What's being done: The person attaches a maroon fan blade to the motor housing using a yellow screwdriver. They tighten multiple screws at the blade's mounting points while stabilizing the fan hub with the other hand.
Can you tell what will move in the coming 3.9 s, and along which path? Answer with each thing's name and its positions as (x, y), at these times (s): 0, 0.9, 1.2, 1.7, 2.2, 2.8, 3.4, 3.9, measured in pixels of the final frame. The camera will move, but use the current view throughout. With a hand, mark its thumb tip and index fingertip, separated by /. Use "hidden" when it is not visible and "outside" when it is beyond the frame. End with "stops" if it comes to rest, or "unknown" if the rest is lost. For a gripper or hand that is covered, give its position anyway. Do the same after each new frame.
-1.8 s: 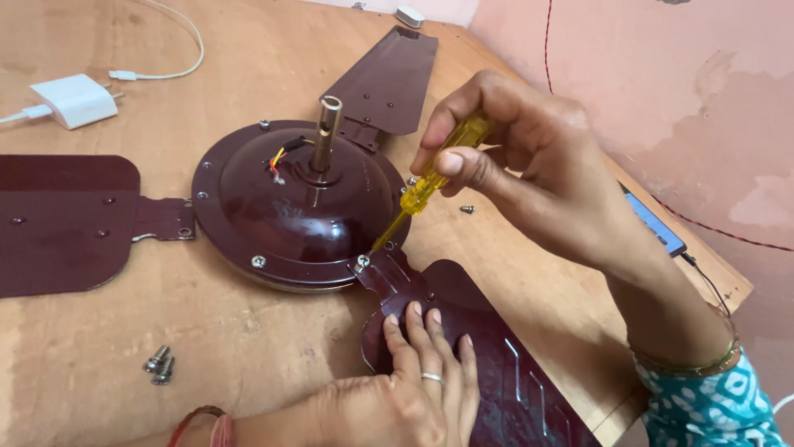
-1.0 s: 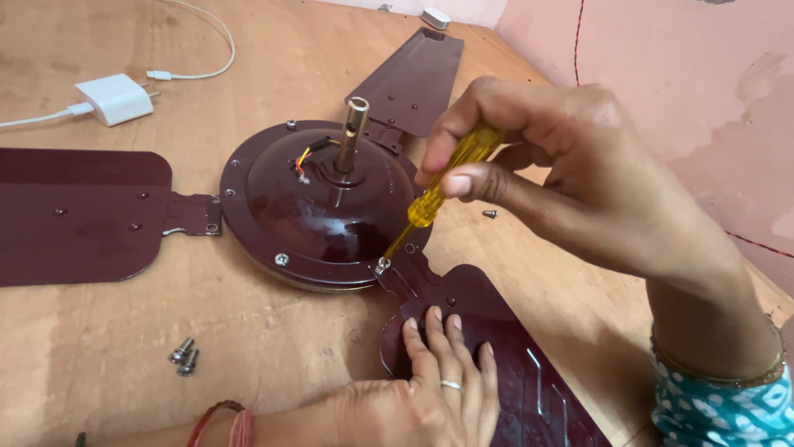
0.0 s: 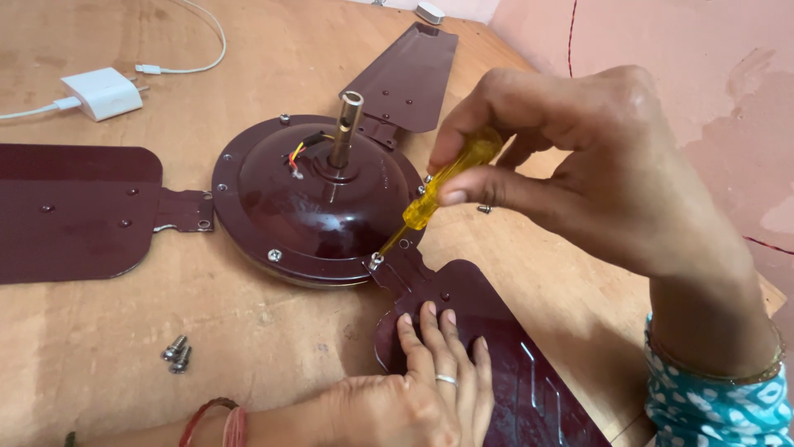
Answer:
yellow screwdriver: (435, 192) (442, 196) (435, 192) (434, 190) (442, 193) (429, 195) (457, 87) (419, 166)
silver screw: (376, 260) (376, 257) (378, 259) (377, 261) (378, 256) (368, 256) (376, 208) (355, 251)
left hand: (458, 383)/(469, 330) (454, 388)/(468, 334) (454, 384)/(470, 327) (459, 383)/(471, 328) (453, 388)/(466, 332) (455, 380)/(468, 322) (483, 323)/(508, 288) (469, 372)/(479, 319)
right hand: (444, 187)/(465, 161) (483, 170)/(442, 131) (455, 146)/(480, 117) (450, 140)/(457, 115) (434, 142)/(483, 133) (407, 131)/(465, 139) (445, 52)/(492, 59) (399, 92)/(442, 82)

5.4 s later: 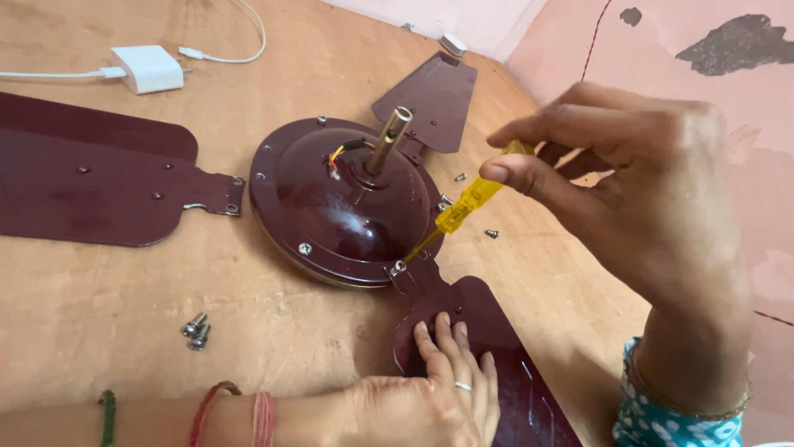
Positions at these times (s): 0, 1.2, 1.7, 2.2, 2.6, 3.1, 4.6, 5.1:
yellow screwdriver: (468, 202) (469, 209) (461, 208) (477, 214) (479, 217) (473, 241) (465, 206) (468, 212)
left hand: (469, 390)/(483, 341) (465, 394)/(481, 341) (463, 399)/(478, 338) (448, 364)/(477, 342) (462, 396)/(476, 344) (456, 371)/(480, 341) (457, 385)/(474, 339) (461, 376)/(479, 340)
right hand: (491, 159)/(503, 132) (488, 166)/(523, 146) (503, 188)/(486, 147) (492, 175)/(540, 165) (477, 176)/(498, 163) (536, 243)/(497, 211) (510, 162)/(516, 139) (491, 161)/(506, 145)

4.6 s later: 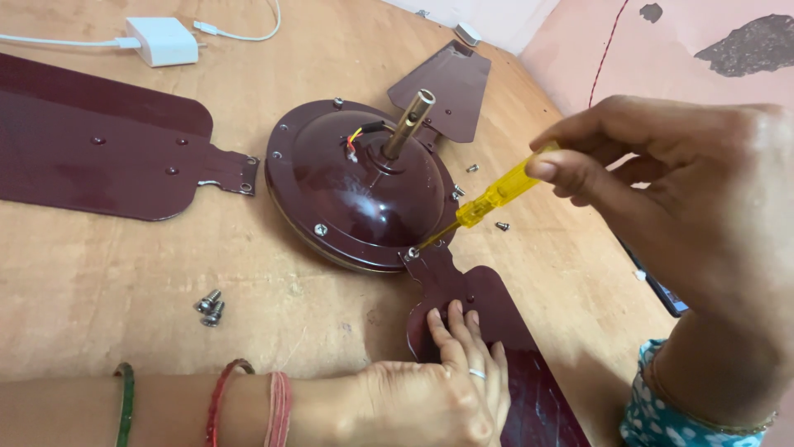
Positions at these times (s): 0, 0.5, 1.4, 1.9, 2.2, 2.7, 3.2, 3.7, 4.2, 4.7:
yellow screwdriver: (489, 199) (495, 204) (486, 202) (490, 207) (491, 204) (494, 216) (492, 197) (495, 199) (494, 201) (492, 206)
left hand: (464, 380)/(483, 335) (468, 371)/(489, 336) (471, 391)/(487, 340) (465, 369)/(486, 336) (465, 393)/(486, 338) (466, 400)/(484, 341) (465, 386)/(485, 338) (466, 394)/(488, 339) stops
right hand: (541, 156)/(548, 133) (524, 153)/(540, 137) (557, 161)/(534, 150) (542, 179)/(533, 143) (530, 162)/(539, 142) (514, 153)/(566, 170) (539, 185)/(518, 147) (522, 149)/(577, 187) (504, 152)/(529, 138) (530, 197)/(510, 161)

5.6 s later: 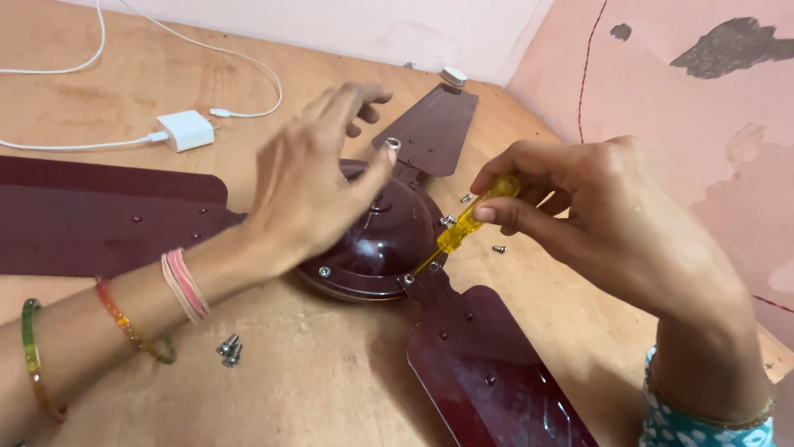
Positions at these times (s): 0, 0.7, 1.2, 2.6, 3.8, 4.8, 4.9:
yellow screwdriver: (464, 226) (462, 224) (471, 230) (461, 226) (453, 222) (451, 213) (450, 214)
left hand: (388, 156)/(379, 102) (389, 177)/(366, 158) (382, 172)/(389, 158) (388, 168)/(378, 164) (391, 171)/(389, 155) (425, 250)/(428, 230) (429, 254)/(425, 230)
right hand: (487, 212)/(487, 190) (493, 206)/(484, 183) (501, 212)/(489, 190) (501, 213)/(481, 179) (459, 177)/(491, 172) (477, 178)/(474, 153) (471, 177)/(474, 154)

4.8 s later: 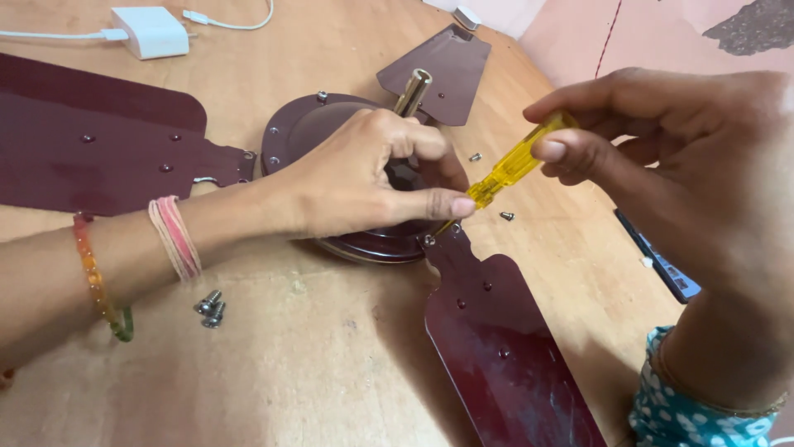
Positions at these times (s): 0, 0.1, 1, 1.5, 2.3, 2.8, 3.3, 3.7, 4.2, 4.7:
left hand: (462, 216)/(461, 193) (466, 221)/(458, 192) (452, 158)/(427, 155) (392, 93)/(372, 121) (406, 115)/(381, 127) (406, 119)/(382, 124) (403, 126)/(383, 130) (402, 126)/(382, 125) stops
right hand: (544, 135)/(542, 103) (538, 132)/(542, 104) (544, 119)/(547, 97) (545, 125)/(560, 98) (560, 140)/(554, 104) (546, 130)/(562, 120) (530, 105)/(564, 115) (551, 154)/(533, 123) (561, 133)/(549, 112) (532, 122)/(550, 124)

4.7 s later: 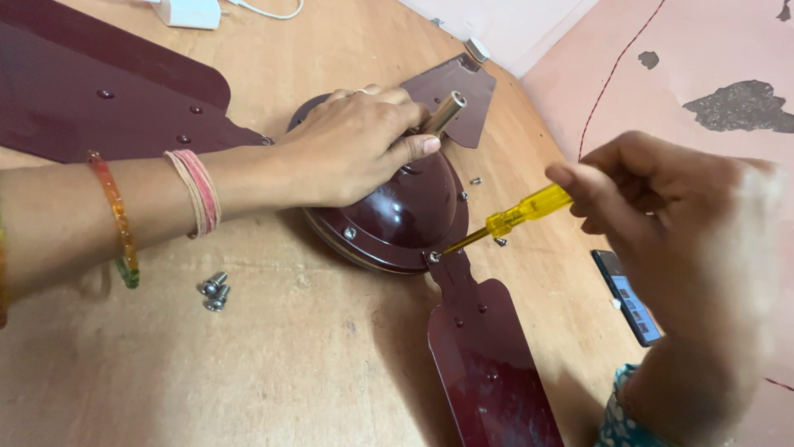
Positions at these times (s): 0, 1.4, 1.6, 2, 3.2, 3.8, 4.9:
right hand: (567, 161)/(581, 166) (546, 200)/(567, 203) (539, 198)/(573, 224) (547, 184)/(554, 177) (584, 183)/(570, 165) (579, 204)/(566, 175) (575, 202)/(569, 178)

